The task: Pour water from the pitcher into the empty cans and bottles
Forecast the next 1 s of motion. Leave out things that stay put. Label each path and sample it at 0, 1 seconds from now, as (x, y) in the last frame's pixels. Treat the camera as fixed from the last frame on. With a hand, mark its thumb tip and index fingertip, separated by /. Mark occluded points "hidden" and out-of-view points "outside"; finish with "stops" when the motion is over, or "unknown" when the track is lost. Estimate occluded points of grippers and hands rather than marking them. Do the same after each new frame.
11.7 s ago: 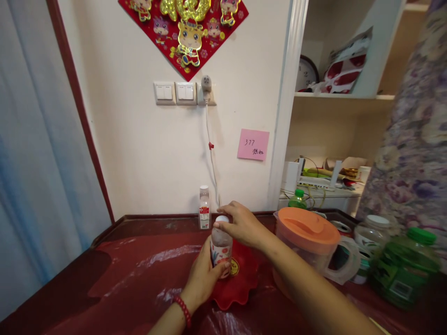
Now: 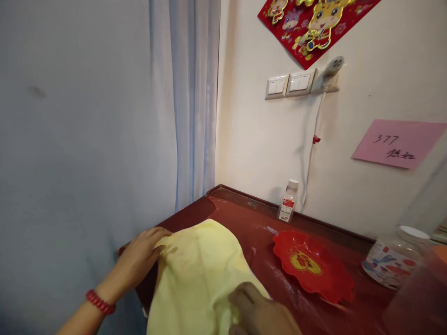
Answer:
left hand: (164, 244)/(172, 237) (160, 317)/(166, 318)
right hand: (243, 323)/(228, 305) (228, 251)/(224, 251)

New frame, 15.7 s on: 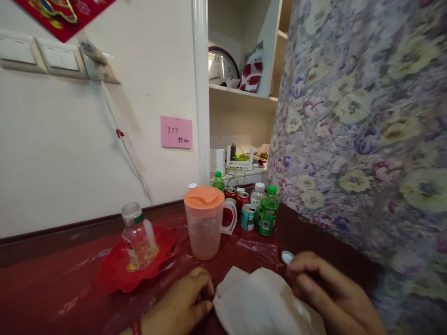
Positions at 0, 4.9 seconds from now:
left hand: (205, 310)/(214, 303) (144, 257)/(137, 238)

